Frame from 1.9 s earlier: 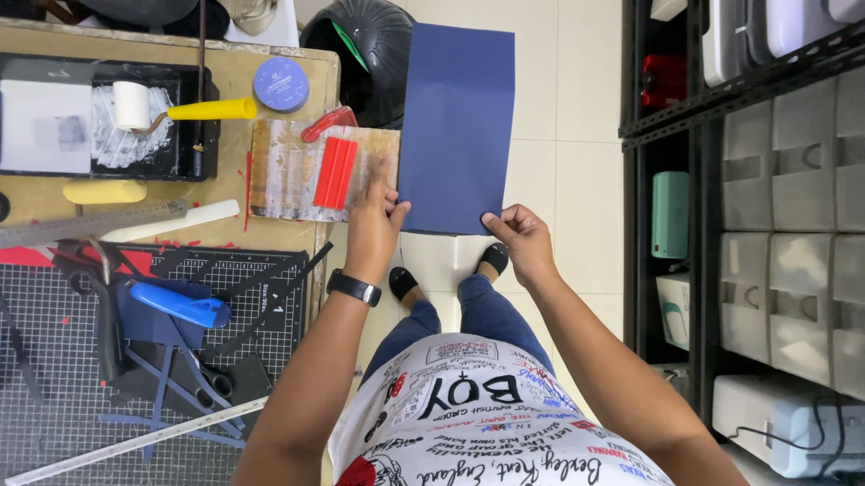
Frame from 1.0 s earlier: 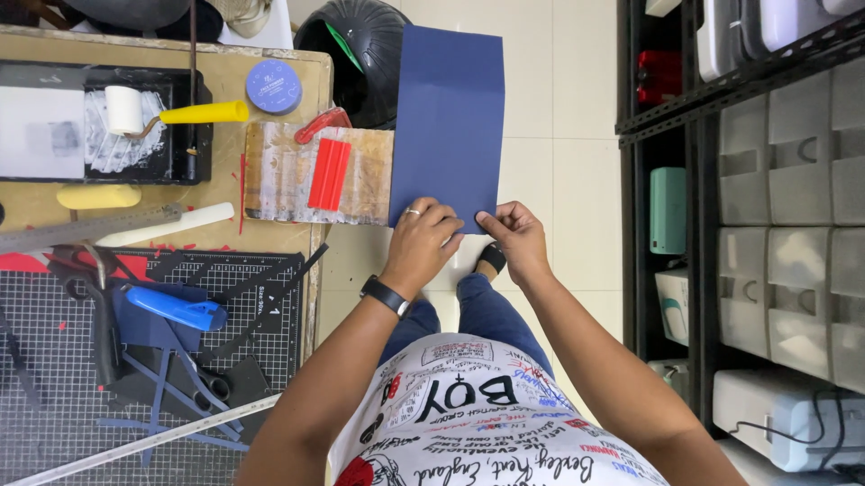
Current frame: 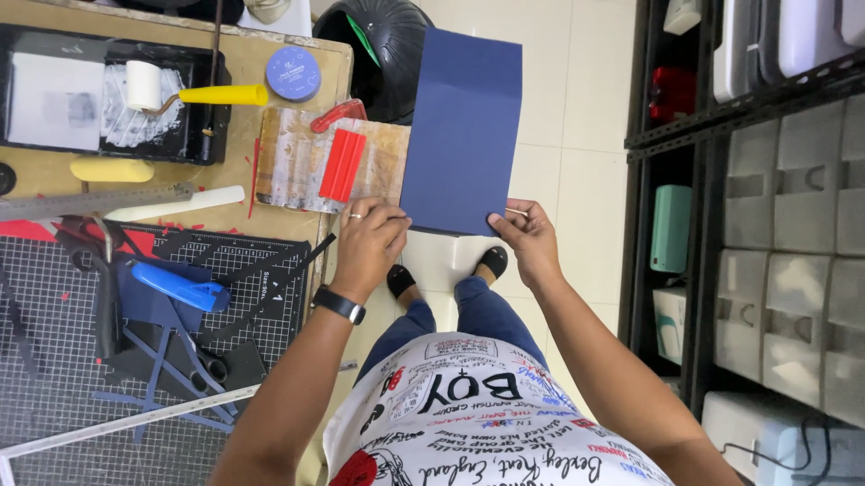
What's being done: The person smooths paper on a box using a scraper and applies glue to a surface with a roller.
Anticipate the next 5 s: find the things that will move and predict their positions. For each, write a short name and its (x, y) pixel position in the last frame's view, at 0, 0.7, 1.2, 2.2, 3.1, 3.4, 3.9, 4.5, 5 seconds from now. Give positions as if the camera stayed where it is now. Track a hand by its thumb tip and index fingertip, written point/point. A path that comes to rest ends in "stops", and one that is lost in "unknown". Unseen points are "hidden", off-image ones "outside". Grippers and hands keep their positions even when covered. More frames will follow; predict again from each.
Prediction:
red plastic scraper: (342, 165) (335, 182) (338, 172) (476, 228) (462, 212) (467, 222) (455, 197) (401, 205) (446, 165)
left hand: (409, 223)/(409, 224) (425, 255)/(433, 245) (466, 251)/(440, 230) (463, 249)/(434, 226) (502, 248)/(456, 241) (471, 244)/(442, 227) (465, 235)/(426, 222) (458, 245)/(414, 246) (440, 239)/(397, 251)
right hand: (490, 217)/(502, 204) (346, 184)/(318, 170) (353, 175)/(320, 169) (485, 228)/(466, 228) (472, 212)/(451, 215) (475, 216)/(460, 219) (468, 202)/(447, 195) (412, 207)/(394, 198) (459, 173)/(440, 155)

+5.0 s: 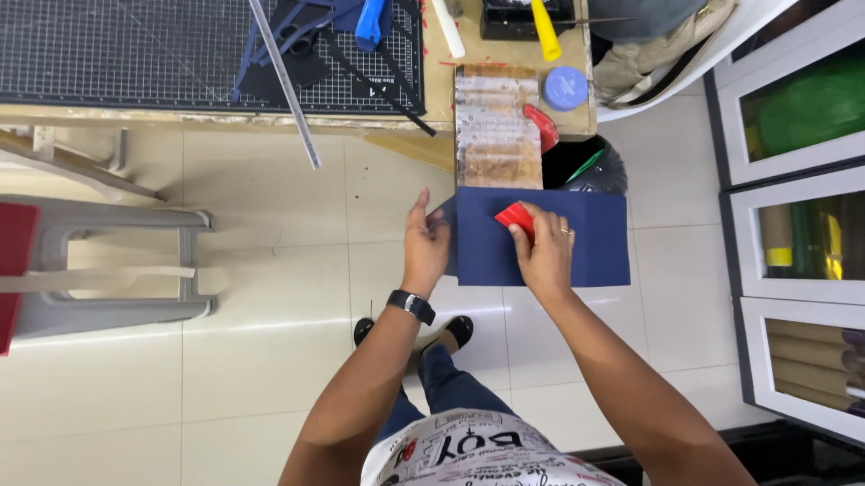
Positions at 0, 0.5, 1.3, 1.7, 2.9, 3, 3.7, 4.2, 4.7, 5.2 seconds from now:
red plastic scraper: (514, 216) (511, 216) (448, 195) (445, 226) (464, 263) (483, 285) (540, 222) (558, 225) (460, 252) (541, 251)
left hand: (442, 229)/(424, 191) (457, 223)/(454, 212) (436, 241)/(438, 220) (437, 239)/(437, 217) (439, 229)/(444, 215) (444, 225)/(447, 213) (455, 228)/(448, 214) (447, 248)/(452, 215) (453, 230)/(449, 215) (449, 232)/(447, 216)
right hand: (510, 228)/(522, 208) (509, 229)/(518, 204) (457, 205)/(446, 185) (453, 223)/(442, 219) (474, 267)/(470, 256) (497, 291)/(486, 281) (541, 233)/(554, 219) (554, 236)/(578, 223) (455, 266)/(471, 245) (539, 261)/(559, 252)

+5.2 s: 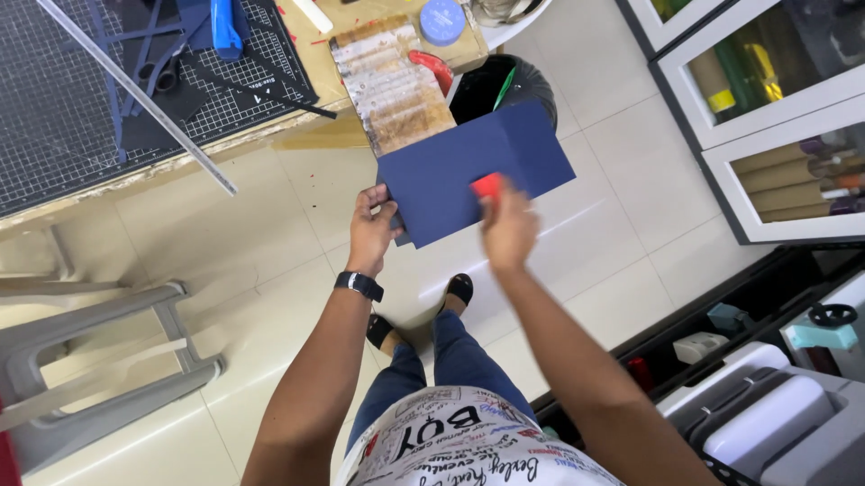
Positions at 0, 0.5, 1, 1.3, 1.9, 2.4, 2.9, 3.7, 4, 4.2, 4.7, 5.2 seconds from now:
red plastic scraper: (487, 186) (507, 163) (409, 172) (475, 138) (417, 191) (388, 164) (390, 180) (417, 224) (406, 199) (403, 190) (387, 170) (420, 210)
left hand: (392, 203)/(385, 189) (388, 208)/(385, 188) (388, 212)/(386, 183) (388, 213)/(385, 182) (388, 210)/(386, 187) (388, 213)/(388, 191) (383, 217)/(386, 192) (384, 219)/(387, 190) (385, 217)/(387, 190) (386, 217)/(388, 191) (388, 224)/(387, 192) (395, 210)/(387, 193)
right hand: (489, 196)/(504, 180) (508, 172)/(525, 155) (411, 187)/(420, 168) (473, 154)/(489, 135) (425, 193)/(418, 183) (395, 167)/(391, 159) (404, 180)/(394, 175) (431, 217)/(420, 216) (419, 198)/(409, 194) (417, 187)/(405, 184) (395, 172)/(386, 162) (435, 208)/(423, 202)

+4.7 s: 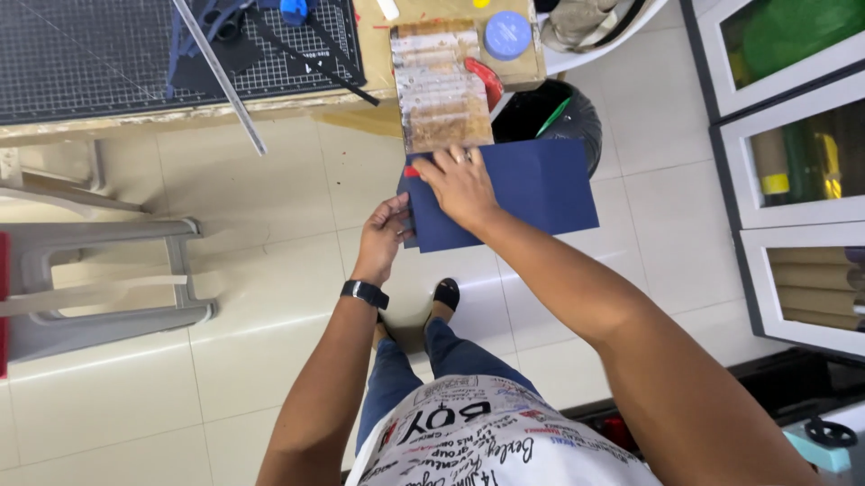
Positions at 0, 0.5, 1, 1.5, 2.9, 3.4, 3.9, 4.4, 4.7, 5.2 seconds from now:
red plastic scraper: (412, 171) (435, 218) (467, 193) (498, 185) (492, 224) (517, 211) (481, 163) (487, 209) (481, 178) (494, 224)
box covered in navy blue paper: (501, 194) (501, 190) (502, 192) (498, 195) (441, 201) (443, 201) (458, 206) (460, 197) stops
left hand: (401, 223)/(408, 193) (410, 212)/(408, 193) (417, 212)/(407, 196) (413, 206)/(405, 197) (437, 215)/(463, 206) (498, 197)/(514, 193) (458, 243)/(452, 194) stops
right hand: (420, 175)/(413, 163) (449, 220)/(439, 211) (477, 197)/(473, 188) (497, 196)/(509, 180) (484, 233)/(504, 214) (523, 220)/(521, 205) (487, 169)/(485, 160) (497, 215)/(491, 204) (491, 183)/(484, 170) (507, 222)/(498, 216)

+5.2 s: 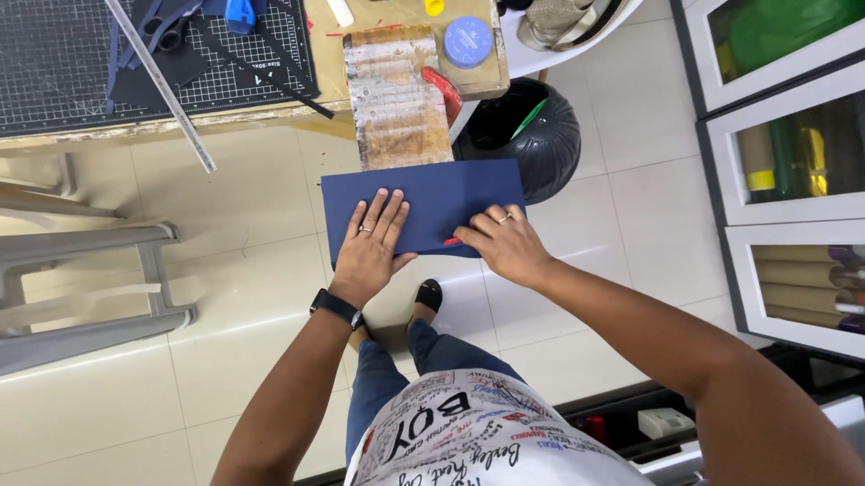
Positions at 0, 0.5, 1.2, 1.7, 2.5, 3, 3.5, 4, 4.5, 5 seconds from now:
red plastic scraper: (453, 242) (447, 192) (431, 166) (412, 173) (443, 230) (414, 211) (394, 212) (367, 199) (365, 221) (433, 181)
box covered in navy blue paper: (423, 211) (423, 209) (424, 209) (424, 209) (440, 218) (441, 219) (448, 221) stops
left hand: (416, 256)/(407, 204) (419, 253)/(410, 203) (417, 252)/(408, 206) (418, 254)/(410, 207) (417, 272)/(360, 205) (417, 272)/(358, 207) (420, 272)/(341, 211) (427, 275)/(349, 219) stops
right hand: (466, 240)/(458, 233) (458, 198)/(453, 185) (437, 172)/(439, 163) (420, 179)/(424, 171) (452, 236)/(447, 223) (424, 214)/(420, 206) (406, 217)/(400, 207) (382, 199)/(372, 193) (383, 220)/(374, 215) (443, 189)/(446, 176)

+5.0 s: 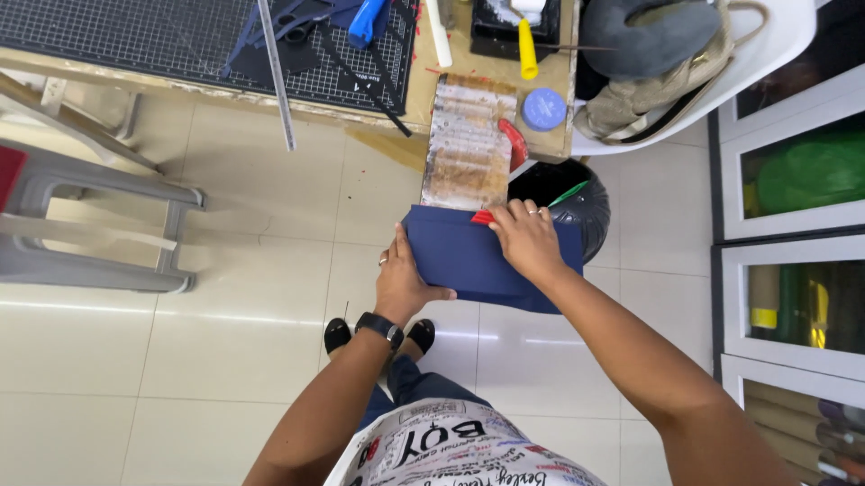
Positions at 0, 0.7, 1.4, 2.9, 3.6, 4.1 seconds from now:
red plastic scraper: (482, 217) (451, 212) (448, 212) (436, 204) (424, 231) (486, 260)
box covered in navy blue paper: (492, 258) (492, 255) (492, 256) (501, 242) stops
left hand: (458, 300)/(396, 227) (457, 295)/(403, 227) (458, 294)/(405, 226) (432, 275)/(407, 219) (429, 270)/(406, 224) (437, 282)/(405, 222)
right hand: (490, 226)/(495, 216) (459, 221)/(461, 210) (455, 220)/(457, 211) (432, 222)/(452, 194) (419, 247)/(439, 220) (482, 275)/(502, 257)

